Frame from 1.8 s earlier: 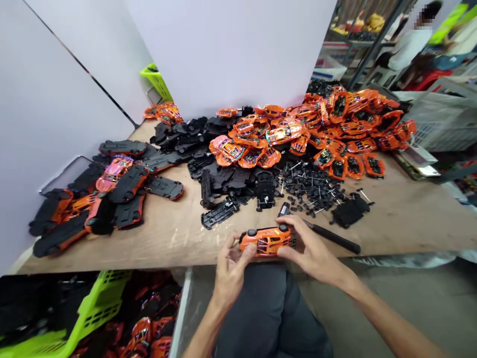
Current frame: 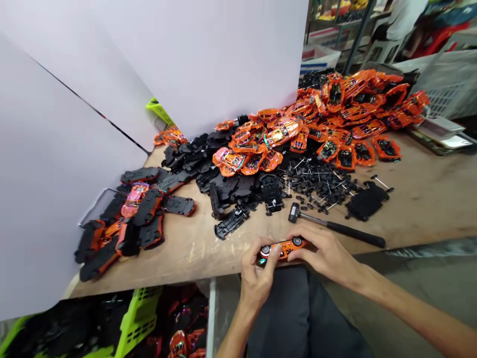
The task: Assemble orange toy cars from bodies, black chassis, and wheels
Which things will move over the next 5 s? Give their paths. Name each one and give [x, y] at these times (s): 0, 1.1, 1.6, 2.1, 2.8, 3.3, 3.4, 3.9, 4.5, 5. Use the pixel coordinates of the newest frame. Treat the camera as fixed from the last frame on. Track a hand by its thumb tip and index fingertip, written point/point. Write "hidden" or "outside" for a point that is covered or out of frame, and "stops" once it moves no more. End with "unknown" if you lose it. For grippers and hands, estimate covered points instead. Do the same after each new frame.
orange toy car with black underside: [282, 250] [286, 264] [285, 267] [281, 268] [268, 247] [272, 249] [270, 249] [121, 192] [105, 218] [105, 218]
small black-handled mallet: [334, 226] [319, 231] [316, 245] [315, 244] [328, 225] stops
black car chassis: [271, 193] [271, 193] [271, 193] [271, 193] [271, 193] [271, 193] [271, 193] [271, 193] [269, 222] [264, 242]
left hand: [279, 247]/[280, 248] [284, 278]/[294, 266] [280, 278]/[292, 265] [280, 277]/[291, 266] [286, 262]/[277, 242] [283, 254]/[281, 241] [285, 255]/[281, 241] [118, 199]/[101, 197] [260, 209]/[258, 215] [249, 236]/[242, 241]
right hand: [290, 250]/[285, 243] [324, 244]/[305, 232] [326, 254]/[299, 241] [326, 247]/[300, 234] [296, 259]/[295, 249] [296, 252]/[293, 240] [295, 254]/[293, 238] [298, 201]/[300, 193] [282, 212]/[280, 202] [295, 174]/[297, 176]

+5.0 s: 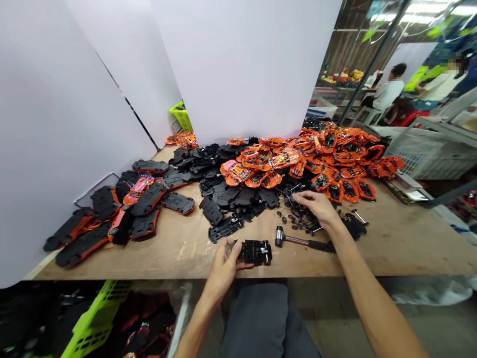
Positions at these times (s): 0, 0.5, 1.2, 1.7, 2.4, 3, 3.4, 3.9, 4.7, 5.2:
black car chassis: [254, 253] [257, 245] [248, 251] [238, 274] [249, 267] [248, 271] [260, 252] [270, 254] [266, 267] [268, 254]
orange toy car body: [236, 171] [236, 171] [245, 204] [253, 230] [250, 255] [247, 261] [260, 262] [271, 261] stops
metal axle with black wheels: [294, 194] [249, 245] [233, 250] [222, 274] hidden hidden hidden hidden hidden hidden
left hand: [245, 241]/[236, 247] [244, 240]/[243, 244] [239, 241]/[233, 247] [230, 264]/[223, 269] unknown
right hand: [291, 195]/[292, 198] [252, 255]/[251, 236] [260, 162]/[262, 163] [252, 226]/[248, 220] [246, 274]/[241, 250] [241, 277]/[239, 248] [268, 262]/[267, 240] [279, 258]/[278, 250] [285, 273]/[293, 241] [284, 256]/[277, 250]

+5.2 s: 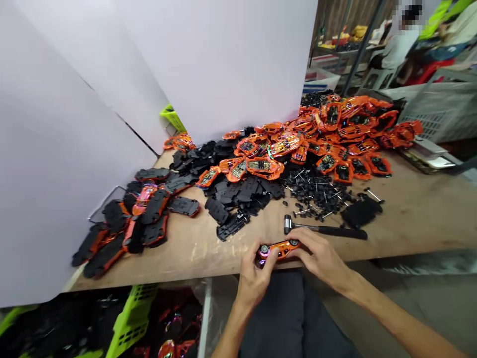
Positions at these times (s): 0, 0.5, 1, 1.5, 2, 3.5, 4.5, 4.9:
small black-handled mallet: [324, 230] [324, 230] [319, 225] [312, 244] [315, 247] [316, 232] stops
black car chassis: [278, 245] [282, 257] [281, 283] [272, 280] [271, 278] [283, 259] hidden hidden
orange toy car body: [278, 251] [282, 249] [276, 281] [260, 301] [258, 296] [283, 250] [124, 176] [124, 176]
left hand: [276, 248]/[274, 250] [278, 252]/[283, 248] [290, 289]/[285, 283] [268, 271]/[282, 270] [267, 269]/[281, 269] [284, 259]/[285, 246] [161, 192]/[154, 181] [241, 193]/[232, 177]
right hand: [294, 246]/[285, 241] [288, 249]/[285, 244] [305, 235]/[302, 224] [308, 251]/[284, 242] [304, 251]/[281, 242] [298, 251]/[295, 245] [268, 216]/[260, 203] [247, 167]/[243, 163]

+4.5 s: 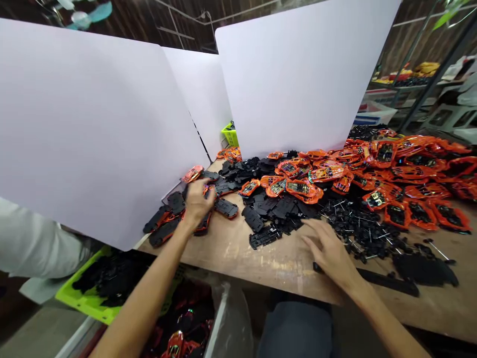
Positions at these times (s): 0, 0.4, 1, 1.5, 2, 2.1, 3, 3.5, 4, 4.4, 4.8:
black car chassis: hidden [290, 189] [282, 250] [287, 256] [284, 258] [283, 259] [261, 281] [295, 274] [302, 283] [298, 281] [303, 257]
orange toy car body: hidden hidden hidden hidden hidden hidden [320, 276] [327, 246] [303, 271] [297, 269] [303, 267]
metal axle with black wheels: hidden hidden hidden [337, 220] [276, 252] hidden hidden hidden hidden hidden hidden
left hand: [218, 190]/[214, 181] [282, 207]/[275, 191] [284, 239]/[276, 238] [280, 245]/[272, 251] [281, 250]/[273, 246] [279, 249]/[274, 248] [255, 273]/[250, 272] [292, 265]/[283, 262] [289, 256]/[291, 264] [294, 261]/[287, 267] [297, 264]/[289, 262]
right hand: [304, 236]/[298, 221] [291, 185]/[287, 181] [320, 220]/[322, 219] [342, 214]/[334, 219] [278, 265]/[277, 241] [290, 226]/[290, 208] [315, 282]/[324, 250] [325, 262]/[322, 237] [307, 285]/[299, 258] [304, 285]/[295, 264] [308, 280]/[304, 253]

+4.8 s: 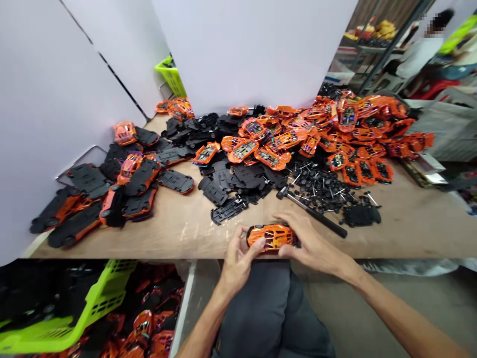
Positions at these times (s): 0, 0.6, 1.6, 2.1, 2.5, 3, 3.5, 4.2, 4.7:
small black-handled mallet: [311, 211] [311, 211] [311, 211] [311, 211] [311, 211] [306, 209] [316, 227] [309, 234] [313, 219]
black car chassis: [271, 228] [301, 231] [301, 226] [293, 230] [310, 256] [291, 283] [277, 283] [282, 276] [297, 305]
orange toy car body: [271, 238] [290, 240] [282, 228] [285, 237] [296, 237] [271, 281] [267, 284] [265, 283] [282, 303]
left hand: [266, 237]/[257, 234] [284, 244]/[287, 235] [289, 234]/[279, 224] [283, 233]/[283, 234] [292, 257]/[287, 239] [282, 262]/[293, 267] [276, 265]/[288, 261] [275, 262]/[285, 258] [292, 275]/[294, 267]
right hand: [276, 249]/[272, 222] [296, 239]/[293, 233] [296, 237]/[295, 226] [293, 236]/[290, 230] [292, 238]/[289, 232] [301, 210]/[304, 210] [318, 243]/[299, 227] [309, 237]/[288, 227] [321, 229]/[308, 217]

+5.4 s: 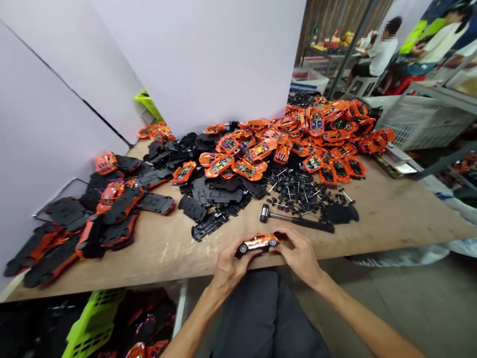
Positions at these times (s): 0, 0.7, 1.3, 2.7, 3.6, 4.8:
black car chassis: [259, 249] [248, 269] hidden [65, 203] stops
orange toy car body: [259, 242] [252, 263] hidden hidden hidden hidden
black car chassis: hidden hidden hidden [241, 237] [235, 247] [236, 243]
metal axle with black wheels: hidden hidden hidden [273, 197] [242, 245] [250, 240]
left hand: [261, 250]/[259, 236] [260, 270]/[251, 261] [106, 209]/[72, 207] [240, 232]/[242, 227] [228, 240]/[229, 235] [227, 241]/[221, 231]
right hand: [273, 243]/[273, 235] [262, 273]/[253, 255] [227, 209]/[226, 200] [277, 202]/[277, 206] [244, 257]/[240, 243] [245, 175]/[240, 171]

